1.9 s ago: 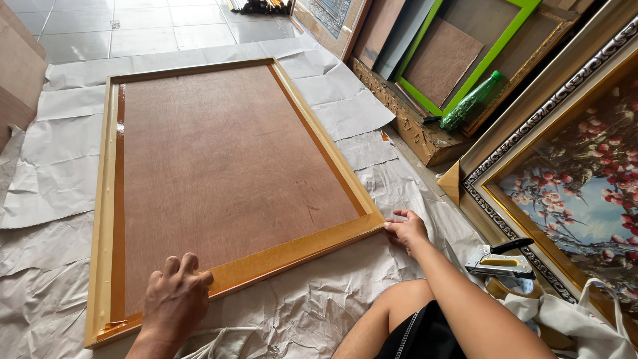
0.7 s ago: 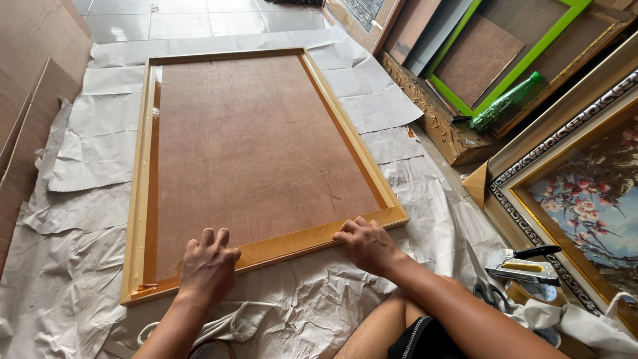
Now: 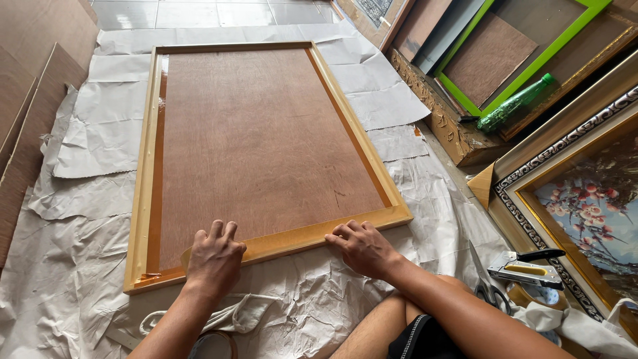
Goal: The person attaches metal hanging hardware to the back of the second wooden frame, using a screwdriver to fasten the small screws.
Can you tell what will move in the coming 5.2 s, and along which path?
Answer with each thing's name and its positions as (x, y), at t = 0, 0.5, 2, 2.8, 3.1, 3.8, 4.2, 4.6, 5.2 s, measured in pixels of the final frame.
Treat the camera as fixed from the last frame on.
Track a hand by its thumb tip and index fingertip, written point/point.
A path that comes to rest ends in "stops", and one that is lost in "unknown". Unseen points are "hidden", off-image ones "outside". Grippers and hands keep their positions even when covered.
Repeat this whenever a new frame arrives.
roll of tan packing tape: (195, 261) (196, 263) (81, 292) (96, 288) (102, 285) (88, 283) (96, 281) (100, 277) (101, 276)
small metal cutter blade: hidden hidden (128, 344) (128, 344) (128, 344) (138, 336) (139, 291) (140, 270) (138, 270)
left hand: (227, 254)/(233, 258) (232, 259)/(237, 256) (119, 283)/(95, 267) (127, 283)/(103, 264) (126, 283)/(106, 259) (107, 300)/(105, 263) (116, 288)/(112, 256) (119, 286)/(115, 255) (117, 287)/(116, 258)
right hand: (343, 248)/(326, 238) (315, 267)/(293, 251) (163, 306)/(150, 274) (154, 311)/(132, 287) (145, 310)/(121, 277) (138, 344)/(139, 327) (133, 296)/(147, 280) (139, 277)/(151, 264) (140, 276)/(145, 264)

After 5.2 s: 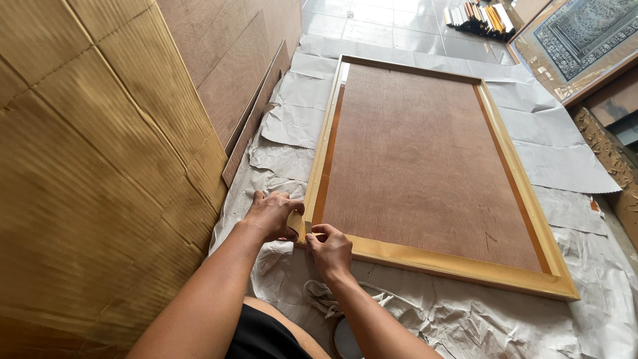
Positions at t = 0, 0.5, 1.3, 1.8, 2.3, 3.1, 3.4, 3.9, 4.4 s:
roll of tan packing tape: (286, 224) (286, 224) (274, 217) (226, 248) (230, 253) stops
small metal cutter blade: (309, 231) (306, 228) (298, 252) (292, 291) stops
white cloth rag: (325, 299) (325, 299) (325, 299) (325, 299) (392, 302) (367, 283) (356, 293) (406, 306) (407, 308)
left hand: (295, 238)/(300, 215) (293, 239)/(300, 216) (283, 231)/(283, 205) (293, 237)/(273, 234) (307, 239)/(290, 249) (304, 250)/(306, 246) (304, 246)/(308, 241) (349, 261)/(348, 259) (385, 268)/(383, 263)
right hand: (308, 237)/(312, 229) (305, 233)/(308, 226) (297, 257)/(299, 252) (325, 286)/(312, 283) (388, 258)/(387, 255) (319, 249)/(317, 252) (336, 251)/(334, 252) (409, 265)/(411, 270) (416, 272)/(414, 266)

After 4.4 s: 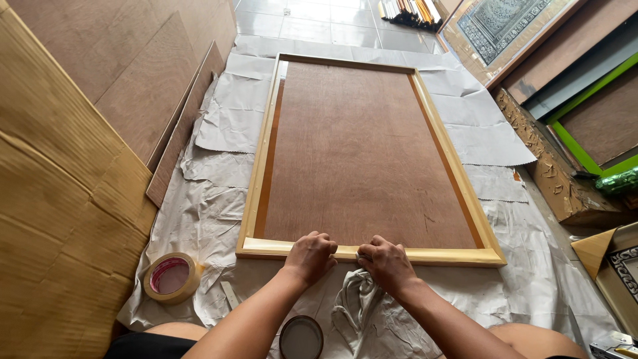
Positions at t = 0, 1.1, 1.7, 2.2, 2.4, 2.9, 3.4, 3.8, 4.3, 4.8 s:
white cloth rag: (357, 297) (362, 299) (353, 298) (327, 301) (310, 299) (304, 298) (303, 295) (294, 291) (275, 289) (274, 280)
left hand: (332, 262)/(329, 257) (335, 259)/(332, 255) (338, 259)/(324, 252) (246, 260)/(242, 248) (248, 265)/(243, 258) (248, 257)/(241, 249) (247, 258)/(239, 244) (240, 256)/(238, 228) (238, 255)/(238, 229) (243, 258)/(241, 229)
right hand: (360, 261)/(358, 255) (360, 263)/(359, 259) (345, 261)/(346, 259) (301, 259)/(301, 260) (283, 261)/(285, 258) (274, 258)/(279, 254) (274, 259)/(276, 253) (263, 260)/(262, 255) (248, 259)/(248, 257) (272, 258)/(266, 252)

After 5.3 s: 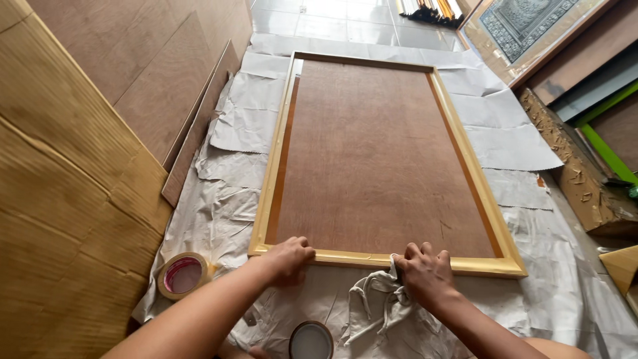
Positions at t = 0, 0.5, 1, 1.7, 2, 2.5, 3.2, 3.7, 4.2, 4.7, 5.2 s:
white cloth rag: (381, 297) (336, 294) (296, 288) (428, 292) (477, 297) (499, 301) (494, 297) (493, 294) (465, 301) (472, 301) (478, 304)
left hand: (302, 274)/(308, 263) (243, 267)/(258, 262) (245, 251)/(257, 254) (373, 269)/(372, 262) (443, 274)/(442, 270) (472, 272)/(471, 272) (474, 273)/(480, 276) (472, 274)/(476, 276) (432, 271)/(428, 271) (445, 270)/(440, 270) (434, 279)/(422, 269)
right hand: (407, 267)/(396, 267) (323, 264)/(312, 257) (274, 258)/(271, 257) (472, 282)/(456, 263) (498, 280)/(494, 271) (513, 276)/(519, 277) (499, 280)/(491, 270) (508, 284)/(502, 271) (467, 273)/(463, 268) (469, 276)/(490, 274) (497, 276)/(490, 272)

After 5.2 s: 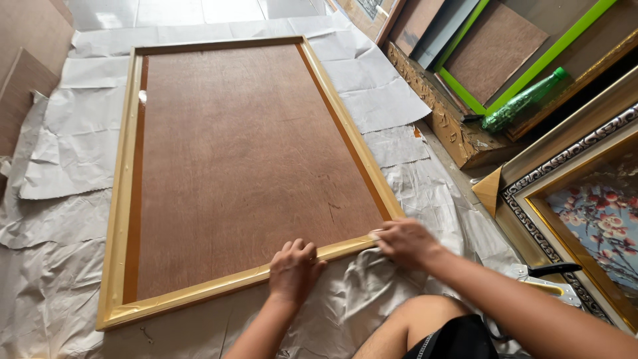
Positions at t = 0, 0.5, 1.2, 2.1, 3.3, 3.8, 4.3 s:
white cloth rag: (371, 274) (336, 275) (252, 311) (275, 303) (216, 314) (156, 333) (162, 328)
left hand: (325, 265)/(311, 260) (176, 338)/(174, 304) (122, 312)/(111, 299) (124, 314)/(118, 299) (122, 315)/(122, 304) (114, 322)/(120, 308) (113, 310)/(137, 290)
right hand: (380, 242)/(376, 239) (308, 261)/(308, 260) (243, 271)/(239, 269) (253, 270)/(252, 267) (171, 289)/(176, 281) (115, 302)/(120, 299) (127, 302)/(129, 301)

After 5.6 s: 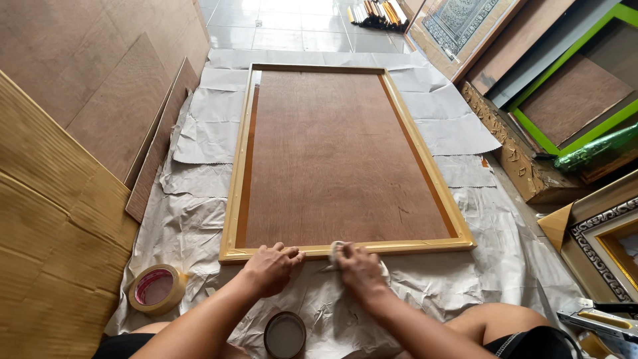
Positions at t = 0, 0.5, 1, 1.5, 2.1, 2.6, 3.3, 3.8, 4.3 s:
white cloth rag: (337, 261) (349, 271) (392, 260) (434, 268) (429, 266) (431, 273) (396, 276) (387, 273) (272, 269)
left hand: (289, 274)/(305, 252) (287, 287)/(299, 253) (376, 283)/(370, 247) (373, 289)/(369, 249) (375, 292)/(371, 249) (380, 293)/(374, 250) (370, 300)/(370, 254) (306, 292)/(300, 254) (209, 284)/(220, 259)
right hand: (347, 262)/(336, 253) (392, 260)/(381, 246) (416, 271)/(409, 257) (469, 262)/(476, 245) (458, 267)/(463, 246) (471, 272)/(464, 242) (424, 256)/(420, 248) (393, 266)/(399, 250) (275, 275)/(265, 259)

